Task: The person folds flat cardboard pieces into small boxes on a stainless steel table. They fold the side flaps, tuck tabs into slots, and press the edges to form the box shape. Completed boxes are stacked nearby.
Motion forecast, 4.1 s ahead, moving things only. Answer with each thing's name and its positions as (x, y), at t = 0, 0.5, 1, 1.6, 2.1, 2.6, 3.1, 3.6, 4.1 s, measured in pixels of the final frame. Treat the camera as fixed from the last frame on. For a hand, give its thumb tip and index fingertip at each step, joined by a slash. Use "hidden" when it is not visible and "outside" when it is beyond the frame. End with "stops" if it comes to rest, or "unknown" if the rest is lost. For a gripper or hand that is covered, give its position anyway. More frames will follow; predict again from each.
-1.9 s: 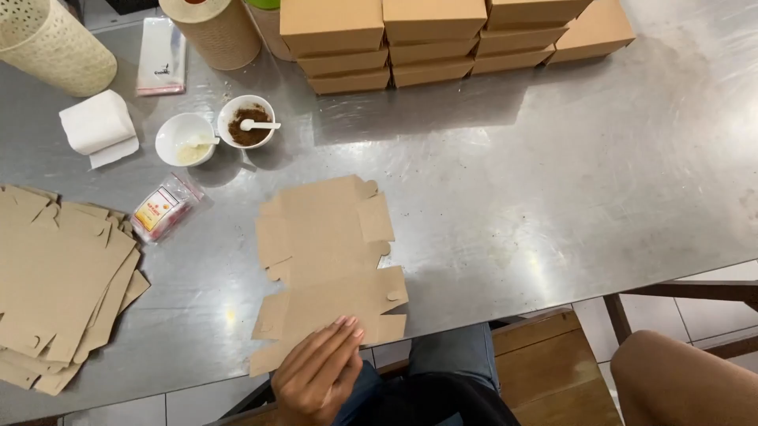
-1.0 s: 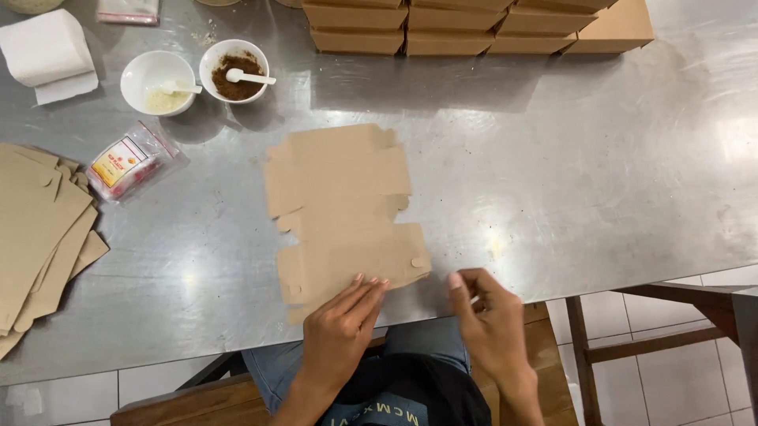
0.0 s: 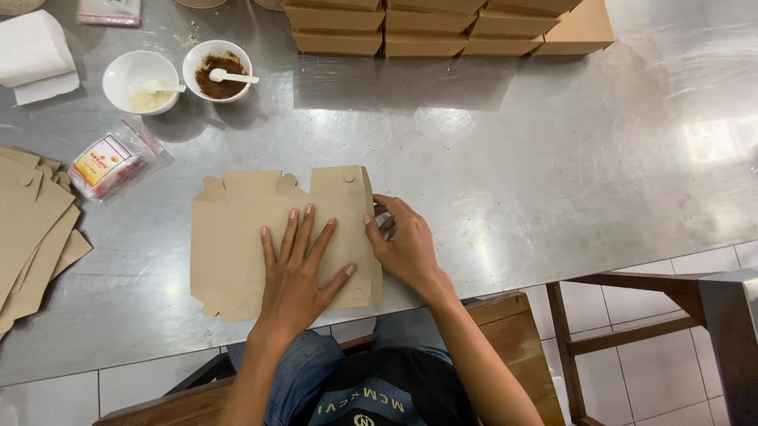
flat brown cardboard box blank: (288, 244) (275, 223) stops
left hand: (354, 266)/(335, 222) (351, 250)/(328, 200) (349, 268)/(352, 223) (351, 251)/(351, 221) stops
right hand: (369, 219)/(373, 197) (358, 212)/(360, 191) (358, 245)/(362, 201) (358, 246)/(376, 177) (355, 203)/(377, 142) (357, 179)/(375, 126) (354, 214)/(373, 155) (359, 254)/(375, 187) (358, 252)/(378, 188)

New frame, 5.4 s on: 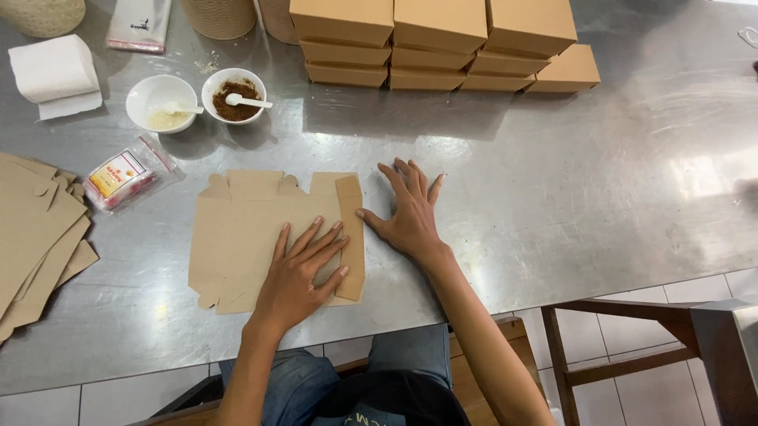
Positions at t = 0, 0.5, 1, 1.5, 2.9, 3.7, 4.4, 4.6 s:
right hand: (357, 215)/(379, 167) (358, 251)/(377, 198) (359, 274)/(378, 215) (354, 236)/(374, 181) (356, 253)/(373, 200) (356, 252)/(372, 197) (357, 208)/(376, 158) (358, 200)/(376, 154)

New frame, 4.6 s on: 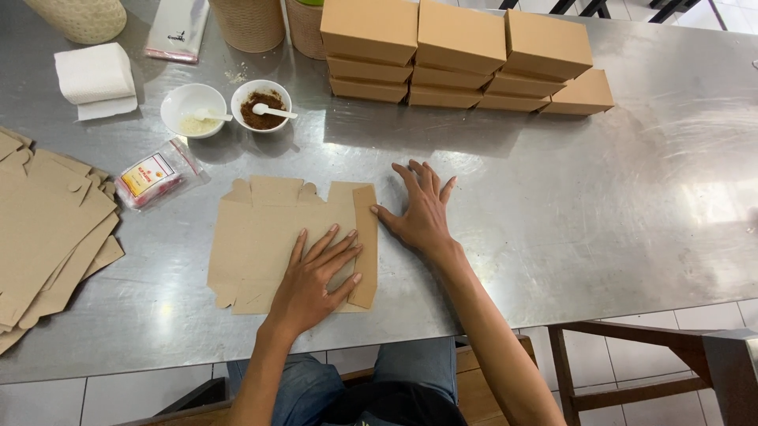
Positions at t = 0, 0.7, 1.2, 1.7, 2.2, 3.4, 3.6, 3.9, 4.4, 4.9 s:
flat brown cardboard box blank: (295, 245) (294, 245) (294, 244) (295, 245) (296, 214) (325, 284) (331, 282) (323, 263) (322, 260) (309, 258)
left hand: (363, 274)/(364, 248) (363, 273)/(364, 248) (362, 273)/(363, 249) (357, 267)/(357, 243) (317, 256)/(300, 210) (262, 265)/(222, 250) (272, 265)/(233, 239) (259, 250)/(225, 220) (307, 275)/(321, 229) (385, 293)/(386, 246)
right hand: (373, 210)/(393, 166) (371, 248)/(389, 202) (368, 282)/(384, 234) (359, 247)/(377, 230) (386, 217)/(380, 214) (410, 287)/(396, 291) (415, 287)/(399, 292) (419, 267)/(404, 269) (418, 262)/(407, 243) (392, 271)/(395, 230)

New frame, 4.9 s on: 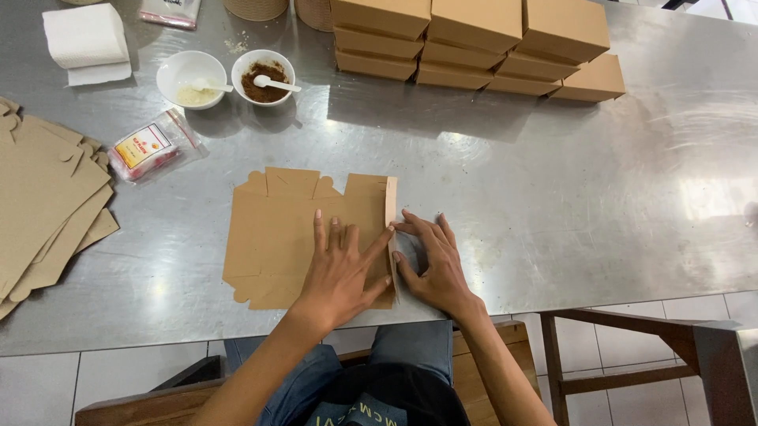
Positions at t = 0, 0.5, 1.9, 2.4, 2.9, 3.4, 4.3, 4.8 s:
left hand: (388, 276)/(390, 229) (380, 277)/(380, 231) (377, 278)/(377, 228) stops
right hand: (396, 255)/(400, 213) (389, 264)/(399, 214) (389, 223)/(410, 176) (388, 268)/(408, 211) (386, 281)/(407, 216) (389, 240)/(412, 186) (391, 239)/(411, 192) (388, 275)/(410, 222)

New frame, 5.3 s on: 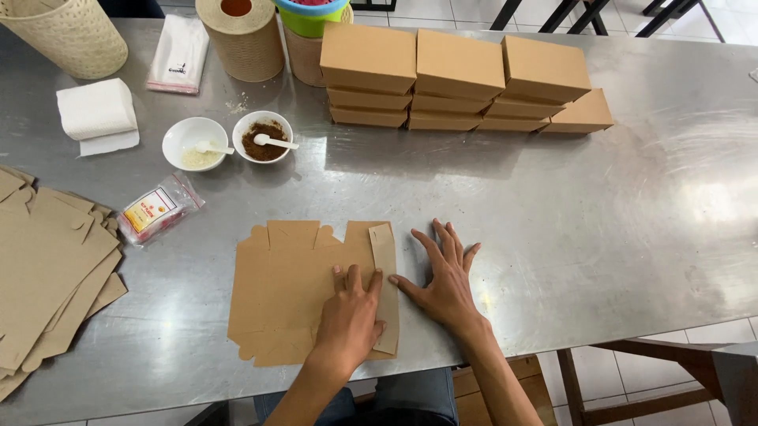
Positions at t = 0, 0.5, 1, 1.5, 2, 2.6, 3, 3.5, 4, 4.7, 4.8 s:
flat brown cardboard box blank: (314, 291) (315, 290) (313, 290) (312, 291) (313, 292) (315, 289) (315, 290) (316, 292) (315, 294) (292, 306) (262, 341)
left hand: (381, 323)/(377, 272) (383, 322)/(377, 272) (383, 323)/(377, 273) (383, 321)/(375, 272) (381, 322)/(376, 274) (382, 323)/(377, 272) (381, 325)/(375, 273) (378, 332)/(367, 279) (391, 350)/(378, 307) (354, 359)/(356, 328) (344, 348)/(346, 316)
right hand: (393, 279)/(412, 232) (392, 246)/(413, 213) (396, 284)/(411, 246) (394, 320)/(409, 272) (392, 302)/(410, 251) (392, 248)/(411, 205) (391, 260)/(411, 216) (393, 312)/(412, 259) (378, 283)/(402, 253) (408, 287)/(401, 284) (414, 316)/(405, 319)

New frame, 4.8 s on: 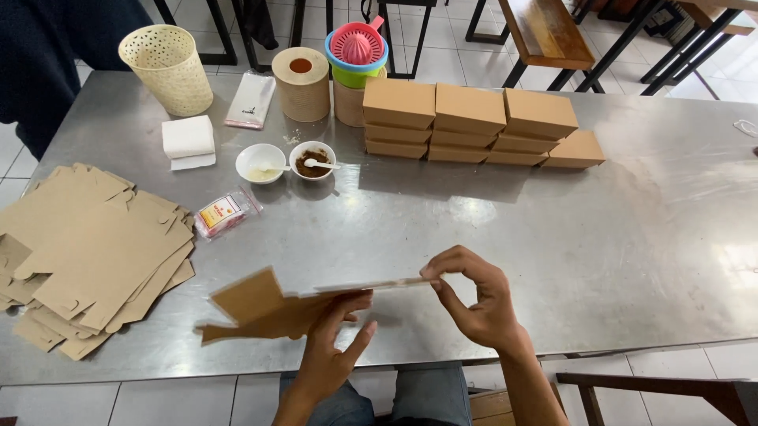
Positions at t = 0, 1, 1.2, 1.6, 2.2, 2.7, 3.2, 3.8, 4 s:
flat brown cardboard box blank: (310, 303) (346, 294) (342, 288) (336, 286) (335, 288) stops
left hand: (372, 326)/(374, 301) (367, 312)/(366, 287) (397, 323)/(390, 284) (393, 322)/(397, 292) (393, 322)/(395, 292) (394, 321)/(388, 286) (393, 323)/(389, 289) (403, 335)/(402, 292) (420, 346)/(411, 296)
right hand: (433, 279)/(426, 277) (426, 311)/(416, 319) (419, 307)/(406, 298) (399, 303)/(411, 254) (406, 267)/(422, 231) (401, 314)/(417, 262) (399, 316)/(416, 266) (415, 257)/(421, 245) (419, 254)/(422, 241)

